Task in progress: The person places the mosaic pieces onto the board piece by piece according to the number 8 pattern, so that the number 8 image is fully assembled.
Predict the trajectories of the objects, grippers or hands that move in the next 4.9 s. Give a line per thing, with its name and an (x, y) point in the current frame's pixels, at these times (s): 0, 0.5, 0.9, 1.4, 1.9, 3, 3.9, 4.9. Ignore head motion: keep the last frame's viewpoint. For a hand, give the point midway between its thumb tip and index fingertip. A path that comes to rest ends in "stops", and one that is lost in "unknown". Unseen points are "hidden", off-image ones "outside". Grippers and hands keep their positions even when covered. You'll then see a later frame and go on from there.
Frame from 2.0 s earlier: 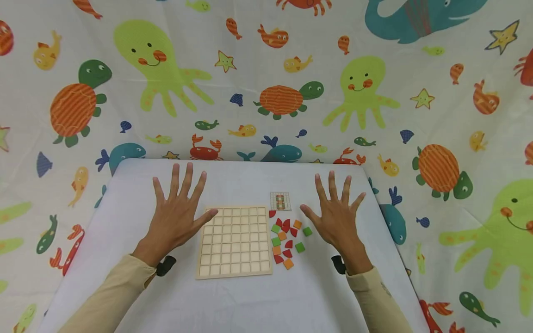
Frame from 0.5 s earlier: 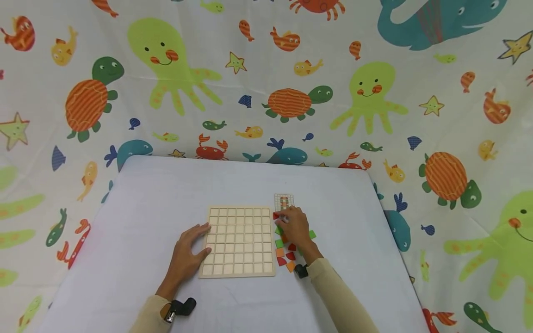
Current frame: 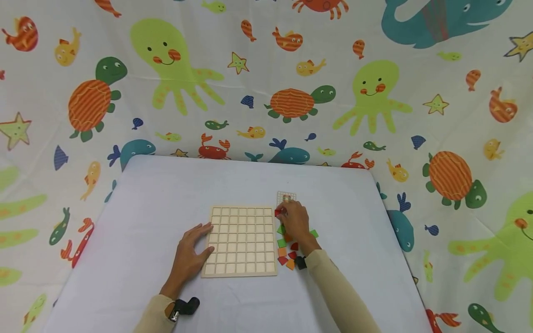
red quarter-circle tile: (278, 212) (276, 210) (262, 213) (237, 218) (233, 220) stops
orange square tile: (304, 227) (304, 227) (304, 227) (304, 227) (304, 227) hidden (299, 226) (246, 221)
right hand: (272, 213) (272, 209) (256, 212) (232, 219) (226, 220) (277, 223) (295, 224) (240, 220)

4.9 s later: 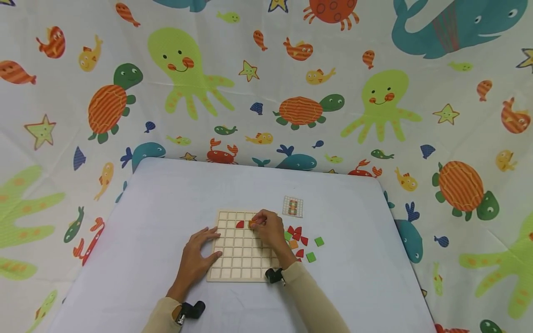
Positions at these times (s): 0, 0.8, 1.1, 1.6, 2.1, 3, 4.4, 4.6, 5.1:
red quarter-circle tile: (291, 230) (291, 230) (291, 230) (291, 230) (289, 228) (259, 223) stops
right hand: (247, 224) (243, 225) (254, 225) (285, 228) (283, 229) (252, 223) (301, 233) (310, 236) (313, 240)

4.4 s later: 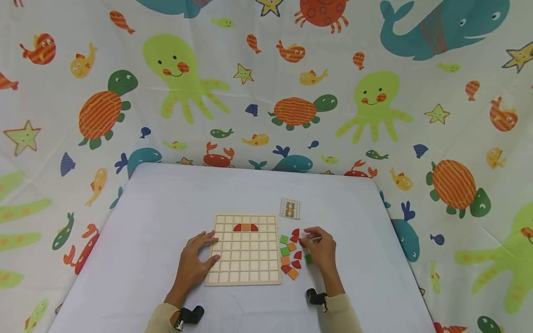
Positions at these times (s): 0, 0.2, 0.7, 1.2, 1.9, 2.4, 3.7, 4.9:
green square tile: (318, 243) (318, 243) (316, 243) (291, 239) (245, 237) (236, 236) stops
green square tile: (284, 240) (284, 240) (284, 240) (284, 240) (284, 240) (284, 240) (284, 240) (258, 236)
right hand: (299, 235) (308, 238) (311, 242) (289, 237) (241, 235) (232, 235) (279, 241) (253, 236)

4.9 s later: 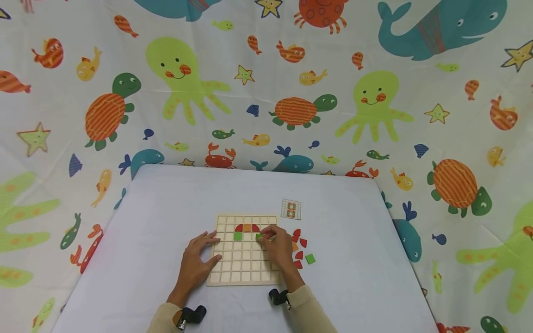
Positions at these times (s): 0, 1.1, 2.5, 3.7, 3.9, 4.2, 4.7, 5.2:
red quarter-circle tile: (297, 232) (297, 232) (292, 231) (241, 244) stops
right hand: (255, 237) (254, 236) (287, 232) (236, 244) (233, 245) (232, 245) (234, 246) (275, 247)

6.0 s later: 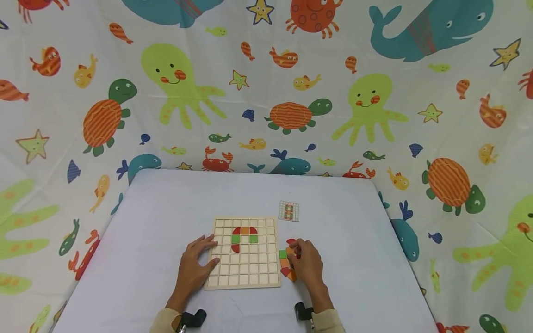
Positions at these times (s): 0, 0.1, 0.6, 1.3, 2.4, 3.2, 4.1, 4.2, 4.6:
orange square tile: (290, 252) (290, 252) (276, 248) (245, 246) stops
red quarter-circle tile: (301, 243) (301, 243) (301, 243) (301, 243) (300, 245) (286, 241) (264, 245) (259, 246) (254, 248)
right hand: (284, 253) (285, 253) (272, 249) (240, 246) (292, 243) (280, 240) (254, 246) (252, 246) (248, 247)

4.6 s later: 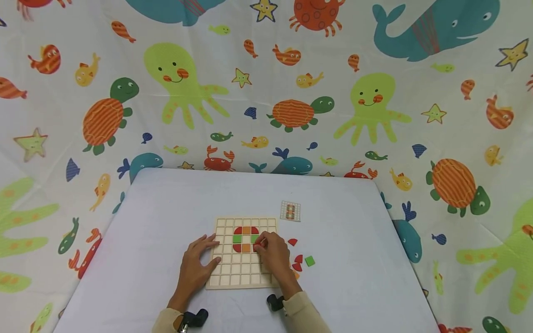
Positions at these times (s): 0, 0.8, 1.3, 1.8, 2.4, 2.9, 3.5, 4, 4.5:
red quarter-circle tile: (292, 241) (292, 241) (292, 241) (294, 241) (273, 245) (243, 256) (237, 256) stops
right hand: (250, 246) (259, 246) (289, 244) (290, 241) (267, 244) (237, 254) (232, 255) (233, 256) (274, 252)

